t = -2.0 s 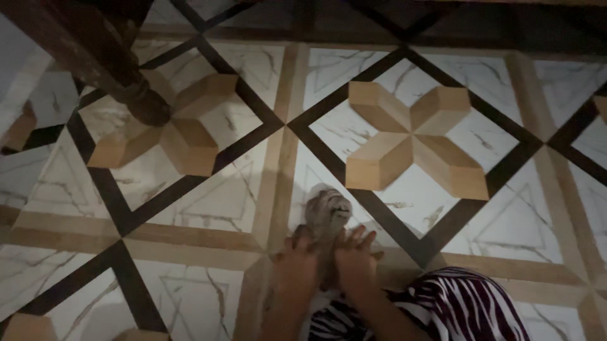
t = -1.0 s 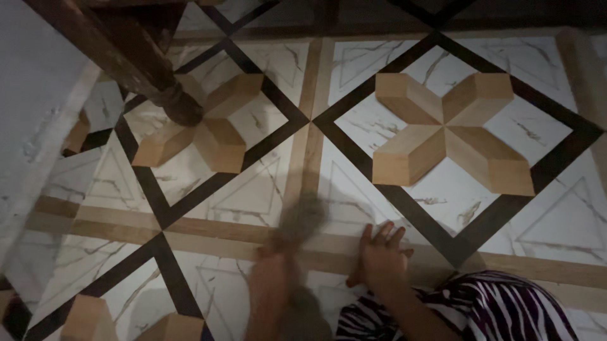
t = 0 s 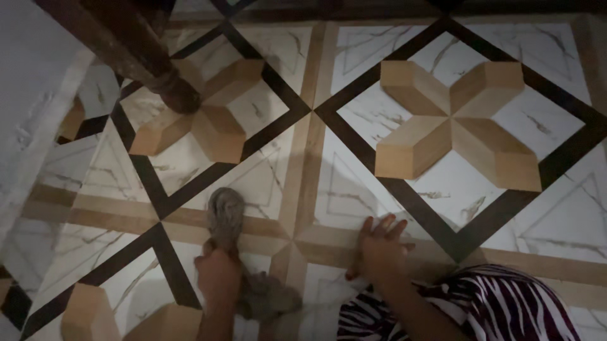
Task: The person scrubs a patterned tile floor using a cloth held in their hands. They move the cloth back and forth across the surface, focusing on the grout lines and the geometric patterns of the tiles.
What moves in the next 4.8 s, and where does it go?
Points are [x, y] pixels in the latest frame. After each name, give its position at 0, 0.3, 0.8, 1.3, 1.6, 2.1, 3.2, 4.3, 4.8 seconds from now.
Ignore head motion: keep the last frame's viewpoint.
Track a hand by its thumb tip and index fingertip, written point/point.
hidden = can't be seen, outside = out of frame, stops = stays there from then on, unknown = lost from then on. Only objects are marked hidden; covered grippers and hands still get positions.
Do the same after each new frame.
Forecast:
gray cleaning cloth: [226, 223] [320, 214] [233, 218] [334, 218] [256, 204] [273, 189] [372, 207] [358, 188] [332, 161]
left hand: [242, 256]/[229, 252] [319, 269]/[317, 261] [245, 250]/[238, 244] [314, 264]/[319, 243] [272, 249]/[264, 229] [258, 226]/[261, 210] [338, 219]/[353, 214] [326, 205]/[345, 203] [371, 269]/[377, 247]
right hand: [349, 280]/[374, 218] [350, 272]/[373, 211] [346, 279]/[372, 218] [343, 279]/[368, 217] [339, 283]/[365, 218] [355, 220]/[363, 192] [322, 282]/[345, 229] [345, 253]/[351, 239] [365, 275]/[377, 259]

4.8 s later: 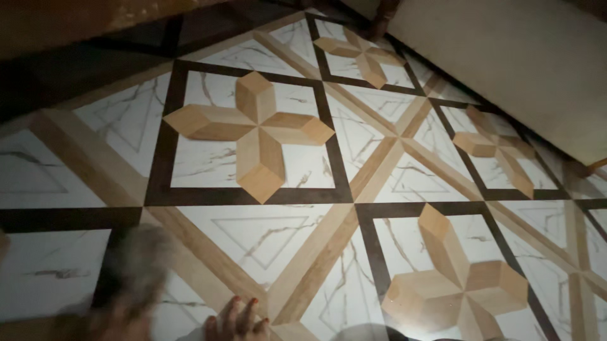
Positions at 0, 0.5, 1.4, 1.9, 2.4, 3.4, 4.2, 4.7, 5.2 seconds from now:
gray cleaning cloth: [139, 269] [160, 295] [263, 279] outside [220, 284] [188, 265] outside hidden hidden
left hand: [268, 316]/[256, 293] [147, 338]/[154, 306] [255, 326]/[258, 303] outside [205, 335]/[201, 315] [218, 311]/[203, 302] outside unknown
right hand: [267, 326]/[264, 303] [279, 332]/[285, 300] outside/[281, 302] outside/[277, 301] outside/[279, 295] [222, 300]/[196, 266] outside outside outside

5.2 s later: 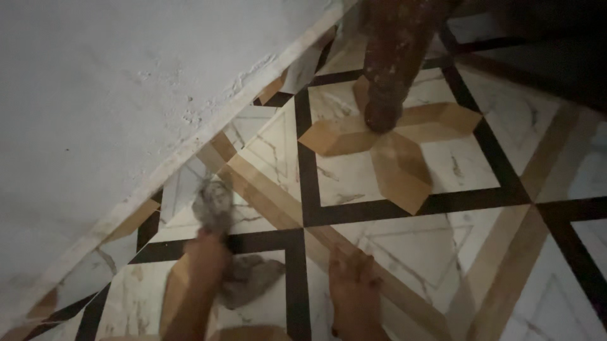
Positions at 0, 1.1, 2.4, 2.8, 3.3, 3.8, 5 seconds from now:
gray cleaning cloth: [215, 210] [202, 213] outside outside outside outside [262, 329]
left hand: [225, 245]/[227, 233] [222, 251]/[212, 233] outside outside outside outside outside
right hand: [343, 305]/[340, 249] [394, 334]/[402, 307] outside outside outside outside outside

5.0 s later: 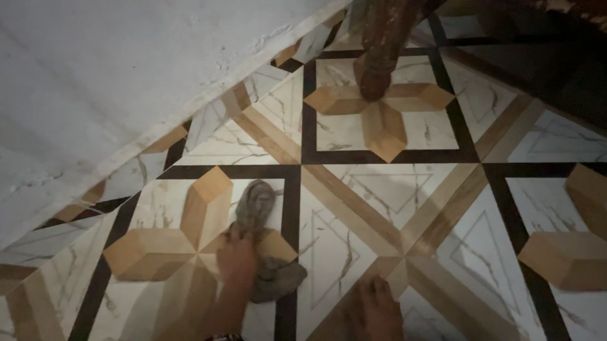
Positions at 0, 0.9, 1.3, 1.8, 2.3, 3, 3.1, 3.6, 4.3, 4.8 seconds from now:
gray cleaning cloth: [254, 212] [222, 204] [347, 234] [229, 200] [362, 247] [357, 235] [368, 241] [290, 198] [194, 156] [229, 197]
left hand: [266, 254]/[255, 227] [234, 226]/[228, 209] [335, 274]/[340, 246] [245, 227]/[239, 225] [342, 281]/[348, 267] [346, 275]/[348, 259] [351, 276]/[359, 260] [277, 229]/[283, 213] [189, 180]/[193, 169] [241, 229]/[239, 215]
right hand: [355, 313]/[362, 280] [356, 307]/[376, 266] [364, 296]/[372, 269] [367, 297]/[372, 275] [367, 299]/[376, 271] [371, 290]/[376, 268] [368, 289]/[376, 271] [315, 275]/[318, 238] [305, 270]/[312, 238] [304, 270]/[309, 233]

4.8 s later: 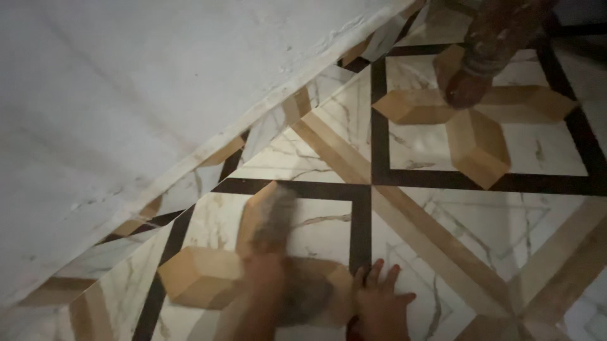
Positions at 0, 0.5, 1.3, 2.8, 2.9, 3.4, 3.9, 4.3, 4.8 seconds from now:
gray cleaning cloth: [273, 224] [315, 223] [240, 242] [330, 256] [330, 252] [321, 240] [441, 273] [359, 243] [434, 279]
left hand: [286, 260]/[284, 244] [304, 258]/[300, 250] [258, 278]/[253, 275] [338, 301]/[332, 298] [341, 301]/[334, 295] [324, 279]/[318, 275] [432, 320]/[422, 306] [350, 285]/[345, 279] [424, 324]/[417, 309]
right hand: [361, 315]/[363, 270] [368, 317]/[366, 277] [354, 335]/[363, 272] [379, 310]/[380, 271] [382, 315]/[391, 275] outside/[480, 300] outside/[471, 303] outside/[471, 297] outside/[474, 292]

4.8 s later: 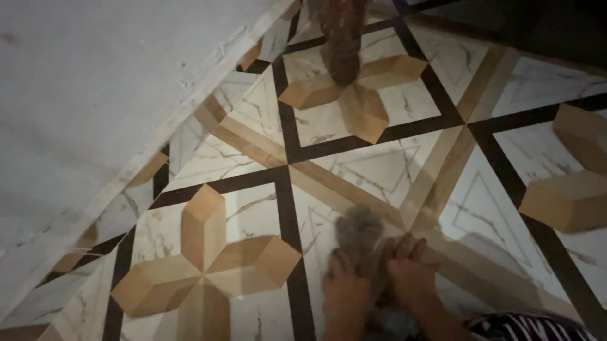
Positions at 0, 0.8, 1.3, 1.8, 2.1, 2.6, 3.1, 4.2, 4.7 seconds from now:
gray cleaning cloth: [358, 239] [335, 226] [294, 217] [328, 245] [278, 222] [312, 241] [364, 242] [322, 239] [346, 236]
left hand: [356, 280]/[350, 268] [342, 267]/[338, 253] [302, 258]/[299, 246] [311, 283]/[310, 271] [290, 263]/[287, 253] [297, 277]/[295, 271] [358, 284]/[353, 269] [305, 273]/[306, 262] [350, 282]/[347, 266]
right hand: [385, 297]/[394, 240] [382, 306]/[394, 242] [383, 312]/[393, 246] [382, 314]/[394, 248] [382, 316]/[392, 249] [382, 311]/[396, 249] [390, 276]/[396, 242] [384, 309]/[398, 246] [388, 273]/[395, 240]

